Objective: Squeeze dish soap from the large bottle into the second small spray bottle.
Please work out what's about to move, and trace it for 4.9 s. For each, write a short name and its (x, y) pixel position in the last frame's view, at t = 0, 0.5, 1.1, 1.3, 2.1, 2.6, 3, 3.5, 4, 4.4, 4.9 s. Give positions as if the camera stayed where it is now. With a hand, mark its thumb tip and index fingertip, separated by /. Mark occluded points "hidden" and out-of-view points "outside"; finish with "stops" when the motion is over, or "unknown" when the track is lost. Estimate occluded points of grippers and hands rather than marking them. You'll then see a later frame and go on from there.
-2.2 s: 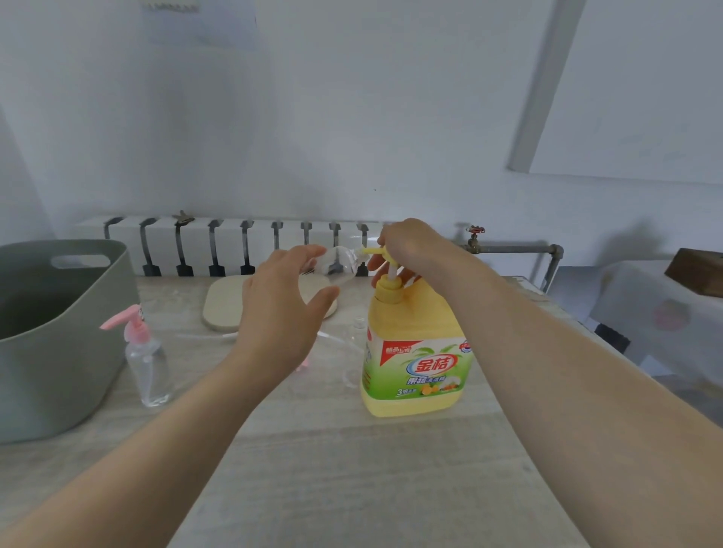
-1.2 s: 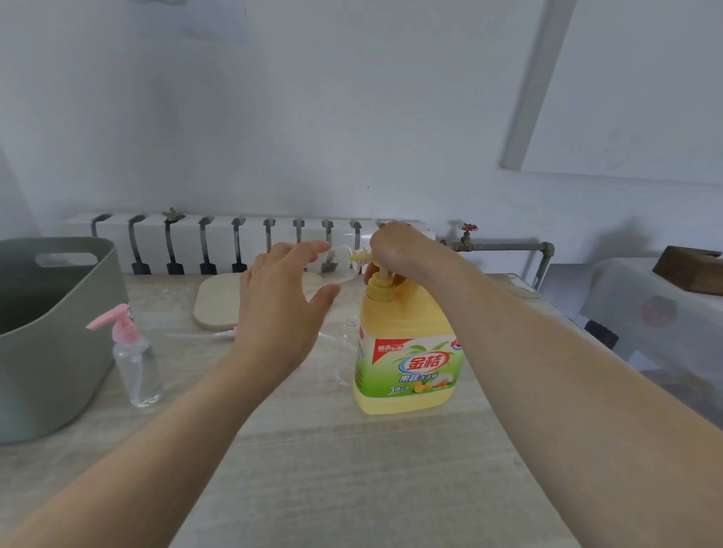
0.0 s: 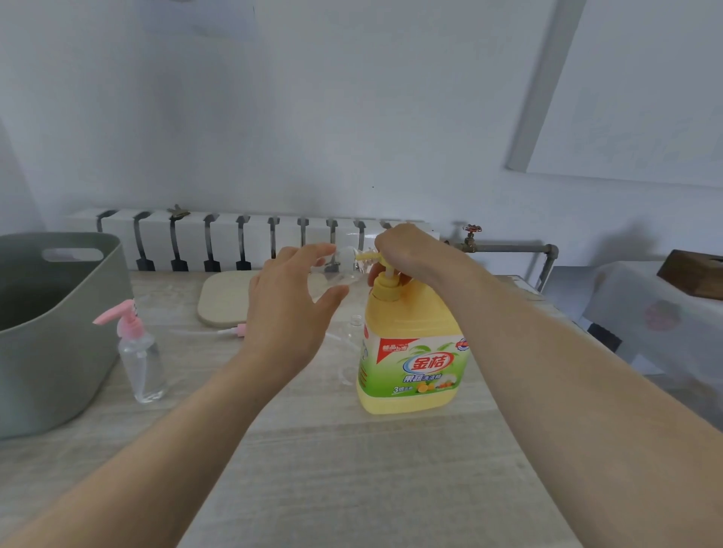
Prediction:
right hand: (394, 263)/(389, 262) (380, 243)/(367, 269) (388, 246)/(383, 256) (390, 256)/(381, 274) (378, 234)/(373, 256) (389, 245)/(386, 261) (396, 267)/(388, 268) (379, 228)/(372, 253) (395, 256)/(380, 271) (393, 257)/(390, 258) (379, 233)/(369, 266)

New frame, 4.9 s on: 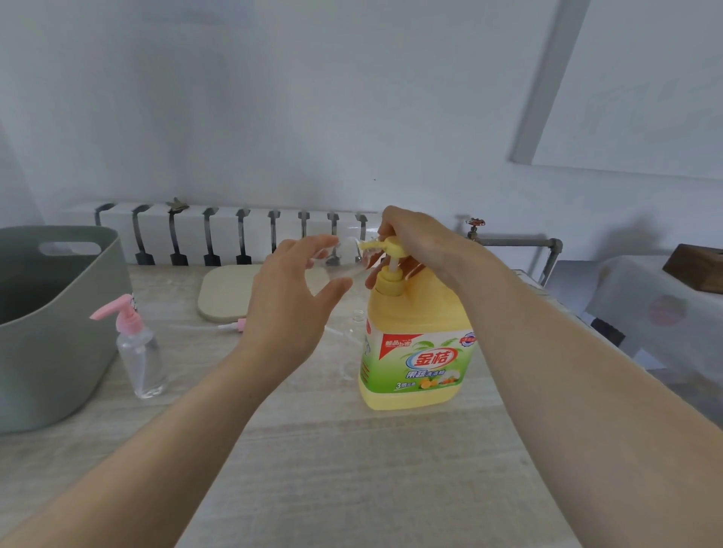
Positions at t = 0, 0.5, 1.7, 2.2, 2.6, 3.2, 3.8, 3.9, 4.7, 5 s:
right hand: (382, 226)/(371, 261) (394, 244)/(388, 266) (384, 231)/(378, 250) (394, 258)/(385, 268) (389, 245)/(390, 256) (378, 228)/(372, 259) (391, 253)/(388, 264) (396, 262)/(392, 260) (374, 226)/(372, 268) (392, 243)/(389, 254)

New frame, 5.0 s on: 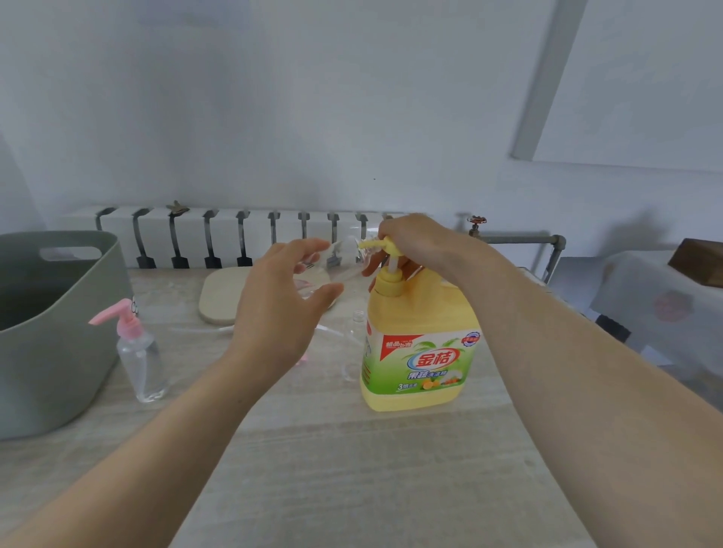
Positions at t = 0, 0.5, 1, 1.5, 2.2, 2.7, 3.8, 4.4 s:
right hand: (391, 243)/(388, 254) (388, 253)/(375, 275) (375, 220)/(361, 265) (389, 246)/(391, 261) (378, 233)/(375, 269) (381, 229)/(378, 256) (376, 226)/(366, 271) (389, 236)/(390, 259)

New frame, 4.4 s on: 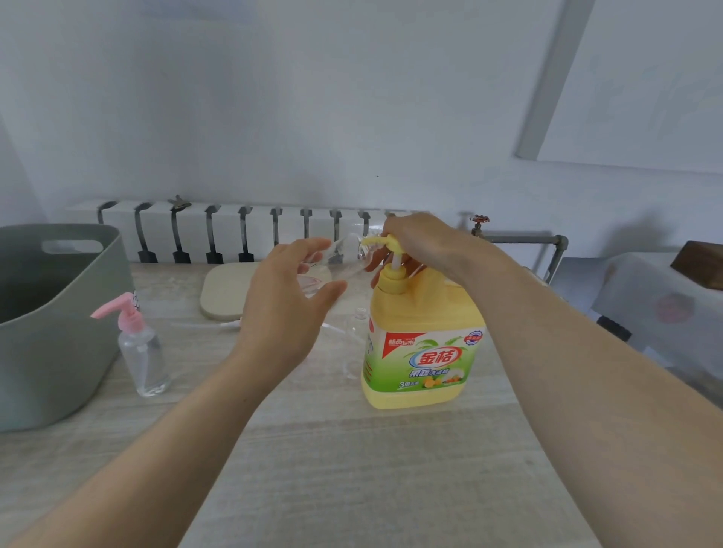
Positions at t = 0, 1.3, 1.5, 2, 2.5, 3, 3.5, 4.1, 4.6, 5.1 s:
right hand: (393, 233)/(394, 257) (378, 215)/(369, 258) (378, 225)/(371, 264) (389, 243)/(380, 269) (379, 213)/(370, 252) (375, 225)/(372, 260) (392, 248)/(378, 276) (377, 211)/(367, 264) (382, 231)/(383, 266) (391, 249)/(384, 271)

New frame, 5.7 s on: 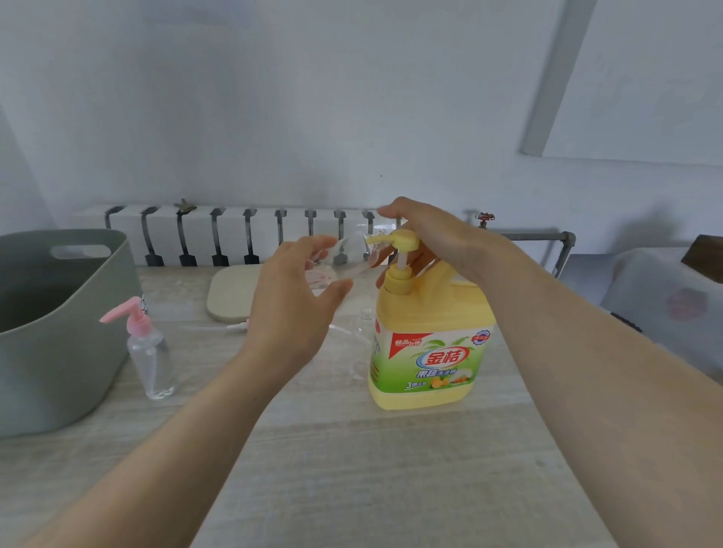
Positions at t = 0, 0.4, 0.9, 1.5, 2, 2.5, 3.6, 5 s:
right hand: (381, 207)/(375, 259) (385, 225)/(379, 262) (392, 239)/(379, 271) (382, 181)/(378, 199) (383, 227)/(382, 248) (386, 241)/(387, 259) (375, 225)/(371, 246) (371, 223)/(369, 237)

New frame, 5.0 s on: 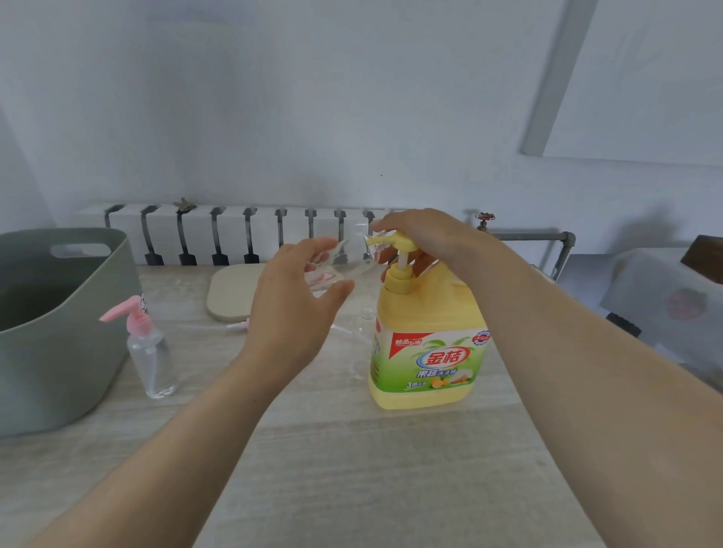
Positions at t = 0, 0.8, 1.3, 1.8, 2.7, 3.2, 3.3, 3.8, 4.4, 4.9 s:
right hand: (372, 222)/(370, 237) (377, 235)/(381, 263) (379, 178)/(381, 201) (378, 233)/(377, 252) (387, 176)/(383, 200) (373, 222)/(372, 238) (377, 224)/(375, 239) (386, 244)/(384, 260) (379, 184)/(377, 206) (379, 221)/(376, 239)

